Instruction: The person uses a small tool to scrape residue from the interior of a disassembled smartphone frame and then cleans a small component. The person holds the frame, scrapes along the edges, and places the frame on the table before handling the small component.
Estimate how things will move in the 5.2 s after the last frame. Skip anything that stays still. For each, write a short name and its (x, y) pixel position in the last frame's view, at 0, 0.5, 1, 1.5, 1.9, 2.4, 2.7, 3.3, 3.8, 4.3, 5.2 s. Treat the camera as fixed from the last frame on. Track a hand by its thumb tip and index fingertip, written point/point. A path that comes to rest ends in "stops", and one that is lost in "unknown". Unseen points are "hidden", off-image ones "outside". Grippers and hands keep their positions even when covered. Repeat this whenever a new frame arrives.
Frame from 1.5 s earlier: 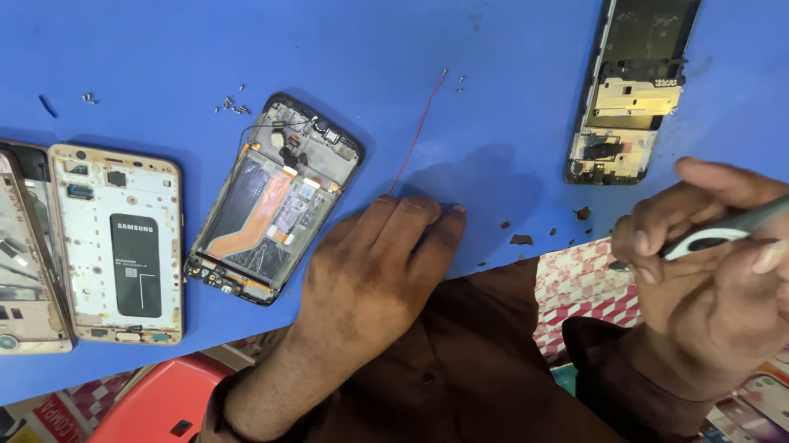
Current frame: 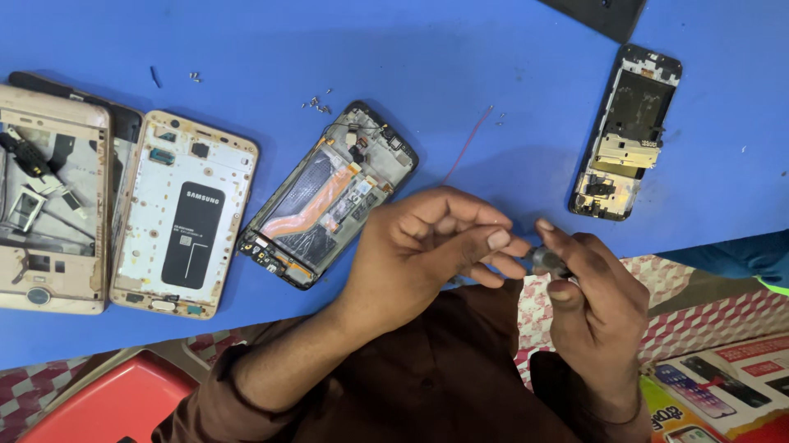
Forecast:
grey and white handled scraping tool: (550, 262) (530, 251) (523, 247) (532, 251) (528, 256) (533, 259) (533, 257) (586, 249) (581, 278) (630, 269) (590, 304)
tiny dark phone component: hidden (503, 236) (497, 235) (502, 240) (501, 240) (503, 239) (500, 236) (500, 249) (528, 269) (541, 253) (534, 267)
left hand: (490, 236)/(501, 226) (487, 229)/(503, 223) (488, 226)/(503, 221) (491, 227)/(499, 227) (492, 229)/(500, 227) (491, 229)/(501, 228) (486, 229)/(496, 224) (491, 239)/(506, 227) (513, 263)/(522, 220) (503, 244)/(513, 232) (526, 278)/(527, 254)
right hand: (543, 272)/(548, 227) (540, 257)/(545, 227) (541, 261)/(545, 232) (544, 265)/(547, 236) (547, 270)/(548, 242) (553, 269)/(555, 241) (556, 264)/(555, 235) (583, 258)/(587, 233) (522, 281)/(532, 255) (548, 264)/(562, 243) (523, 268)/(548, 239)

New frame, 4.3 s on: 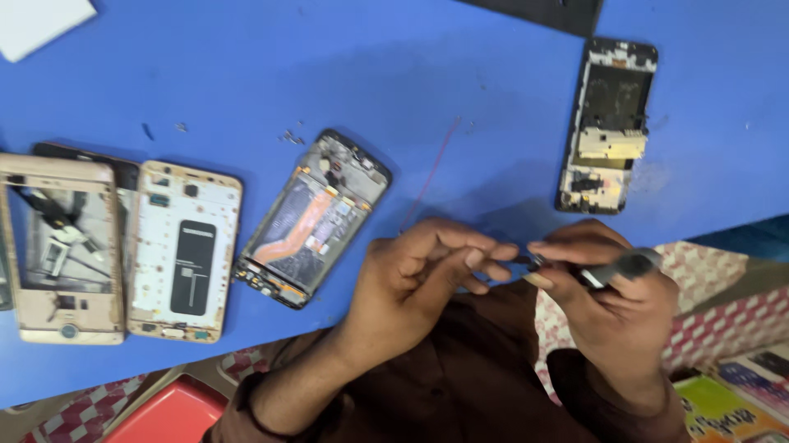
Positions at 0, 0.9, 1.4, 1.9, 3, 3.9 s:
grey and white handled scraping tool: (614, 271) (572, 310) (561, 302) (551, 313) (510, 257) (524, 252)
tiny dark phone component: (524, 260) (512, 276) (506, 270) hidden (476, 251) (478, 243)
left hand: (476, 256)/(488, 243) (501, 288)/(502, 264) (494, 274)/(493, 264) (499, 279)/(494, 260) (466, 246)/(476, 249) (457, 243)/(468, 246)
right hand: (532, 271)/(543, 248) (506, 276)/(524, 247) (499, 277)/(513, 249) (502, 260)/(515, 247) (530, 259)/(523, 226) (531, 259)/(530, 226)

